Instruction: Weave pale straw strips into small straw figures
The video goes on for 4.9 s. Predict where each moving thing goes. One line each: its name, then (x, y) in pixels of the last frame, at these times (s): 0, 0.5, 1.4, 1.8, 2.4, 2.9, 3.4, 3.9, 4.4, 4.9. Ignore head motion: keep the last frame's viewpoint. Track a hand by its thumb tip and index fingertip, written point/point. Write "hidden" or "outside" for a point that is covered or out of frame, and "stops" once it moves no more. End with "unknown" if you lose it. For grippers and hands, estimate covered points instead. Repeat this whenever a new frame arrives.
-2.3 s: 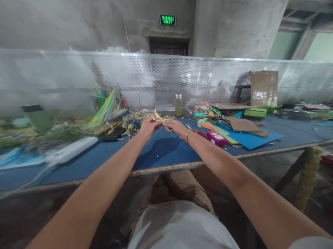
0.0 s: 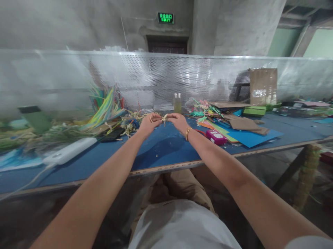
pale woven straw figure: (164, 119) (164, 120) (164, 122) (165, 124) (163, 121) (164, 125) (165, 123) (162, 123) (164, 124) (163, 126)
left hand: (164, 122)/(160, 118) (162, 119)/(160, 117) (165, 121)/(163, 124) (165, 124)/(163, 125) (164, 124)/(164, 122) (166, 125)/(163, 129) (167, 126)/(167, 127) (166, 125)/(166, 124) (166, 127)/(165, 128) (167, 126)/(165, 128)
right hand: (168, 119)/(167, 118) (167, 117)/(167, 118) (165, 118)/(165, 122) (164, 118)/(166, 122) (167, 117)/(168, 122) (164, 122)/(164, 123) (165, 119)/(168, 122) stops

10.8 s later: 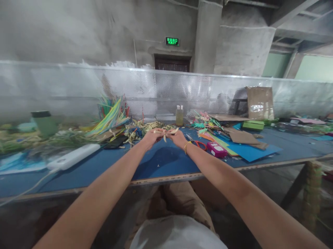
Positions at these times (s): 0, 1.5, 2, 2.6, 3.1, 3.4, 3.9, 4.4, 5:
left hand: (167, 134)/(165, 132) (164, 128)/(162, 131) (164, 128)/(159, 131) (167, 130)/(162, 132) (163, 130)/(163, 130) (164, 130)/(164, 130) (165, 131)/(165, 131) (164, 131)/(163, 130) (158, 125)/(162, 127)

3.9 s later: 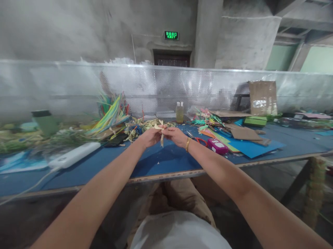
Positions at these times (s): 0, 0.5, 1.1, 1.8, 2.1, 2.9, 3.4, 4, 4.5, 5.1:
pale woven straw figure: (162, 131) (162, 130) (165, 127) (166, 128) (165, 128) (167, 129) (166, 131) (167, 131) stops
left hand: (164, 129)/(164, 128) (164, 128)/(162, 128) (157, 123)/(161, 124) (167, 130)/(164, 131) (167, 130)/(163, 130) (168, 132)/(168, 130) (167, 133)/(166, 133) (169, 134)/(165, 132) (169, 130)/(165, 133) (167, 130)/(168, 127)
right hand: (162, 132)/(162, 134) (162, 132)/(163, 134) (168, 127)/(165, 131) (166, 130)/(166, 132) (166, 131)/(165, 129) (167, 127)/(169, 130) (167, 130)/(168, 131) (165, 131)/(167, 131) (166, 133)/(169, 133) (168, 132)/(170, 130)

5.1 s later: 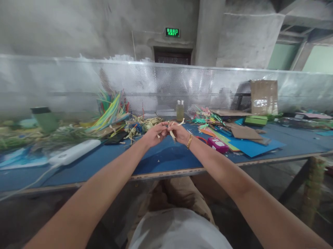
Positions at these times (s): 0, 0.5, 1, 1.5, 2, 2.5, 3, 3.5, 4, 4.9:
left hand: (167, 129)/(168, 125) (165, 125)/(164, 122) (167, 126)/(168, 127) (169, 129)/(169, 128) (165, 131)/(166, 135) (165, 129)/(167, 130) (167, 130)/(169, 130) (164, 130)/(165, 130) stops

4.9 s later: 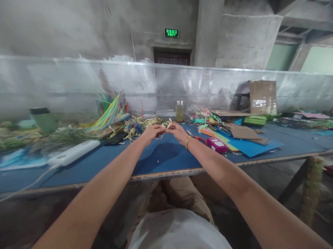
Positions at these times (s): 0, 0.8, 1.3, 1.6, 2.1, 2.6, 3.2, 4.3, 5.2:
left hand: (167, 129)/(164, 132) (167, 129)/(163, 131) (166, 128)/(162, 130) (164, 128)/(162, 128) (164, 128)/(165, 125) (161, 124)/(161, 124) (166, 123)/(171, 131) (164, 126)/(163, 127) (165, 127)/(164, 129)
right hand: (164, 130)/(169, 130) (166, 131)/(169, 130) (167, 131)/(169, 130) (167, 131)/(169, 130) (166, 130)/(168, 129) (165, 130)/(168, 129) (170, 122)/(174, 123) (172, 122)/(170, 121) (167, 125)/(169, 127)

